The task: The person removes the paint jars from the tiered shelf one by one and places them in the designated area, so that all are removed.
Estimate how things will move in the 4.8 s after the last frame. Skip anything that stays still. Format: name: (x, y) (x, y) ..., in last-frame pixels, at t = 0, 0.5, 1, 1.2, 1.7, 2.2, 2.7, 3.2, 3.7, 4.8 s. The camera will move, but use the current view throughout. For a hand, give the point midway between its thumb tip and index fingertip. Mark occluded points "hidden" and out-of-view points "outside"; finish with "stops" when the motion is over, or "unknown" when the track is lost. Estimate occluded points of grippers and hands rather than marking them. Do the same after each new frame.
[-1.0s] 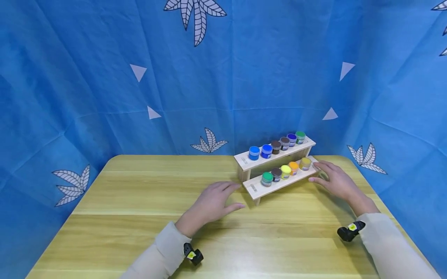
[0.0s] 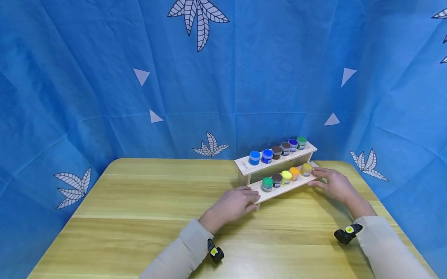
two-tier wooden shelf: (279, 171) (273, 172) (266, 171) (263, 170) (257, 172) (248, 172) (242, 176) (238, 179) (236, 181) (235, 185)
light blue paint jar: (254, 157) (247, 157) (239, 157) (236, 156) (229, 155) (219, 154) (213, 156) (210, 159) (208, 162) (207, 164)
royal blue paint jar: (267, 157) (261, 156) (252, 157) (250, 156) (243, 156) (233, 155) (227, 158) (223, 161) (221, 163) (221, 166)
dark brown paint jar: (277, 152) (271, 154) (264, 154) (260, 153) (254, 154) (244, 154) (239, 158) (235, 160) (233, 163) (233, 165)
gray-brown paint jar: (285, 148) (281, 150) (273, 151) (271, 151) (264, 152) (256, 153) (250, 157) (247, 159) (246, 162) (246, 165)
left hand: (260, 202) (250, 200) (239, 198) (235, 197) (225, 194) (211, 193) (204, 196) (200, 199) (198, 202) (197, 186)
right hand: (310, 177) (306, 180) (299, 181) (297, 181) (291, 185) (281, 189) (276, 196) (272, 194) (269, 200) (271, 204)

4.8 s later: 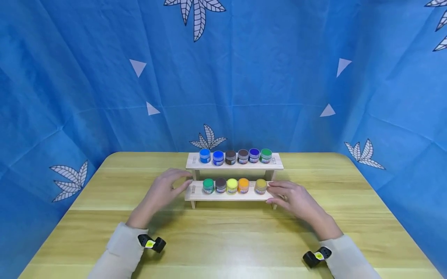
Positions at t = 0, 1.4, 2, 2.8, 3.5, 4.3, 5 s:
light blue paint jar: (205, 156) (204, 155) (199, 156) (176, 157) (173, 169) (173, 183) (172, 185)
left hand: (195, 178) (212, 153) (205, 154) (182, 154) (177, 167) (177, 181) (179, 180)

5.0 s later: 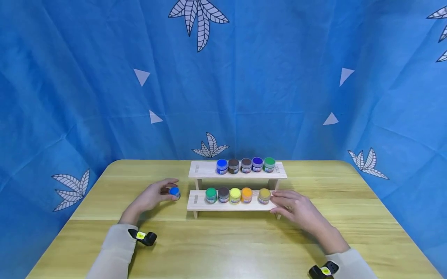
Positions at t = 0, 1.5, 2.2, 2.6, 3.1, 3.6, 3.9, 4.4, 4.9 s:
royal blue paint jar: (222, 166) (222, 166) (222, 166) (222, 166) (222, 166) (222, 166) (221, 166) (214, 163) (197, 161)
left hand: (181, 188) (177, 180) (200, 165) (216, 164) (226, 164) (227, 165) (227, 165) (220, 161) (202, 159)

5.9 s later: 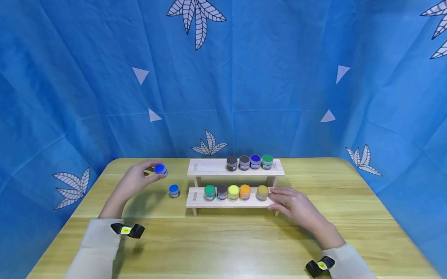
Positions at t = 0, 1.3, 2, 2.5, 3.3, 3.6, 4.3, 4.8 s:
royal blue paint jar: (161, 170) (159, 183) (164, 189) stops
left hand: (166, 168) (164, 182) (169, 189) (169, 182) (194, 167) (211, 165) (231, 162) (235, 161)

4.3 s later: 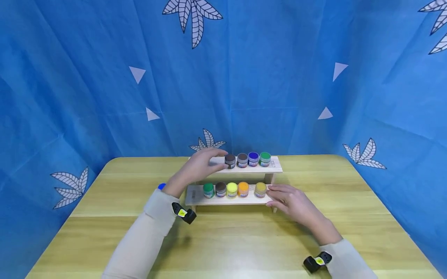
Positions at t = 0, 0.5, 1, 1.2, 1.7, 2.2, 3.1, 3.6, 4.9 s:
dark brown paint jar: (230, 161) (230, 161) (230, 161) (229, 161) (222, 159) (201, 159) (162, 168) (153, 173) (150, 189)
left hand: (229, 160) (233, 159) (235, 160) (235, 159) (227, 158) (208, 158) (169, 165) (158, 170) (155, 186)

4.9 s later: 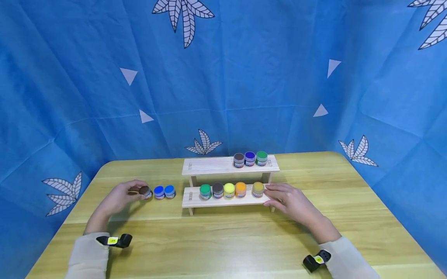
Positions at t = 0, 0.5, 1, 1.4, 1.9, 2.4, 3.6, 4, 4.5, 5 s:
gray-brown paint jar: (239, 160) (239, 160) (239, 160) (239, 160) (239, 160) (239, 160) (239, 160) (239, 159) (238, 159) (222, 162)
left hand: (150, 189) (153, 191) (156, 190) (153, 183) (158, 178) (173, 175) (233, 158) (240, 157) (243, 159) (227, 161)

